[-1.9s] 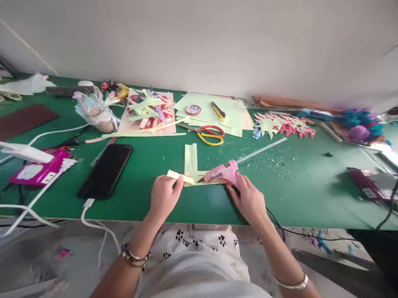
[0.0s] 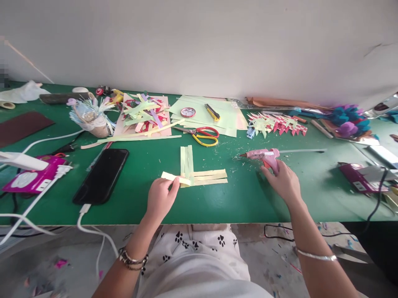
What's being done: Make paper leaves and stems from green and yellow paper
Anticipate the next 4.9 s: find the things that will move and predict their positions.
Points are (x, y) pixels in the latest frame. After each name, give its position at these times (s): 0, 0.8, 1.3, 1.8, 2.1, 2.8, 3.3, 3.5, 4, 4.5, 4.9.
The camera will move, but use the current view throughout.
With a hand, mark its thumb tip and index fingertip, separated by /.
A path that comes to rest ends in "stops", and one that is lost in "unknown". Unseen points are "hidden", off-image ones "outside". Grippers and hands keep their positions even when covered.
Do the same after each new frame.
left hand: (178, 178)/(182, 184) (190, 192)/(190, 183) (190, 192)/(190, 184) (191, 192)/(189, 185) (190, 192)/(189, 186) (188, 190)/(189, 186) (188, 190)/(188, 186) (188, 190)/(188, 186) (187, 190)/(189, 187) (186, 189)/(188, 187) (184, 188)/(188, 188)
right hand: (263, 168)/(270, 167) (195, 185)/(196, 178) (227, 178)/(222, 178) (228, 179)/(220, 178) (228, 179)/(221, 178) (202, 198)/(204, 183) (216, 193)/(217, 182) (221, 190)/(222, 181) (223, 189)/(223, 182) (219, 174)/(213, 165) (215, 170)/(212, 174)

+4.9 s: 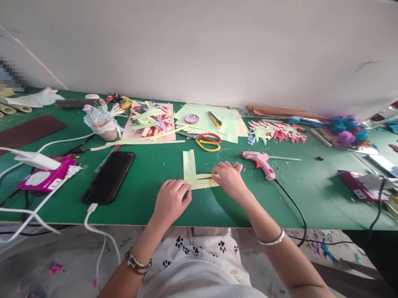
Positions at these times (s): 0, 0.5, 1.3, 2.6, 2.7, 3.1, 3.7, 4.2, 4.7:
pink hot glue gun: (261, 161) (261, 161) (260, 160) (214, 168) (214, 168) (217, 167) (229, 168) (240, 169) (249, 169)
left hand: (188, 190)/(191, 190) (189, 187)/(191, 188) (187, 171)/(187, 182) (178, 172)/(181, 180) stops
right hand: (217, 174)/(215, 178) (213, 167)/(215, 172) (263, 168)/(273, 163) (217, 179)/(223, 170) (217, 179)/(223, 170) (222, 179)/(226, 171) (236, 179)/(238, 172) (247, 180)/(249, 172) (256, 181)/(258, 173)

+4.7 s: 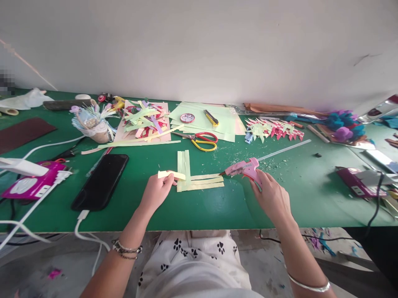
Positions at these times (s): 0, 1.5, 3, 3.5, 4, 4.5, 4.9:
pink hot glue gun: (246, 169) (255, 159) stops
left hand: (173, 175)/(177, 179) (186, 187)/(187, 174) (183, 186)/(187, 186) stops
right hand: (253, 181)/(255, 173) (193, 177)/(192, 170) (221, 175)/(216, 169) (200, 187)/(194, 179) (211, 185)/(207, 179) (221, 183)/(219, 178) (221, 181)/(221, 181)

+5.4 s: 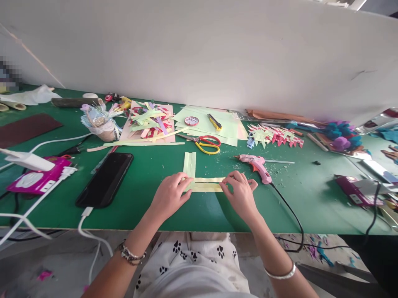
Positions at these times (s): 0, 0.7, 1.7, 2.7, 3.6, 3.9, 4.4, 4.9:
L-shaped piece of green and yellow paper strips: (195, 180) (197, 177) (202, 181) (203, 182) (200, 184) stops
left hand: (190, 188)/(192, 181) (189, 178)/(180, 163) (196, 172)/(196, 155) (187, 189)/(200, 188) (202, 176)/(200, 173) (202, 176)/(204, 171) stops
right hand: (223, 181)/(223, 187) (227, 189)/(227, 199) unknown

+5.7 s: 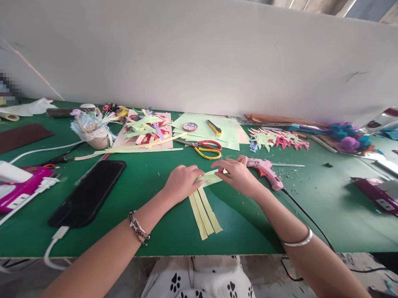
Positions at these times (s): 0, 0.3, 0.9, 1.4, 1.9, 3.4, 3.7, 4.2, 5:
pink hot glue gun: (265, 169) (265, 169) (265, 169) (264, 163) (230, 161) (225, 163) (229, 162) (238, 159) (246, 158)
left hand: (202, 180)/(203, 177) (202, 181)/(202, 182) (196, 176)/(195, 184) (191, 178)/(194, 182) (184, 177)/(182, 189) stops
right hand: (218, 171)/(214, 171) (218, 168)/(213, 165) (249, 161)/(250, 168) (271, 170)/(274, 173) (232, 174)/(239, 164) (233, 173)/(235, 165) (241, 171)/(240, 163) (249, 169)/(249, 163) (258, 168)/(257, 162)

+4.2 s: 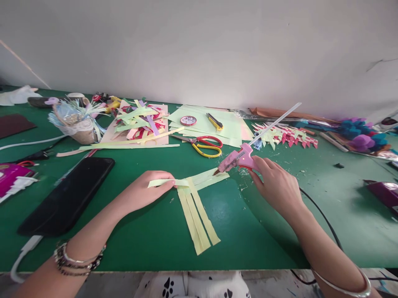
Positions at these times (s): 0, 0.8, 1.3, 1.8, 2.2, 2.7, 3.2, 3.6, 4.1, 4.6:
pink hot glue gun: (240, 159) (250, 157) (253, 157) (271, 163) (274, 167) stops
L-shaped piece of green and yellow paper strips: (195, 197) (195, 196) (195, 196) (195, 196) (196, 206) (196, 199) stops
left hand: (177, 180)/(173, 190) (177, 181)/(173, 190) (177, 181)/(174, 190) (177, 178)/(175, 187) (189, 186)/(186, 185) (188, 193)/(191, 188) (185, 191)/(193, 191) stops
right hand: (253, 170)/(252, 163) (263, 169)/(261, 162) (266, 168)/(265, 162) (270, 167)/(280, 165) (184, 200)/(186, 172) (213, 165)/(210, 166) (222, 170)/(217, 169) (223, 171)/(217, 171) (221, 172)/(218, 173) (208, 191)/(204, 183)

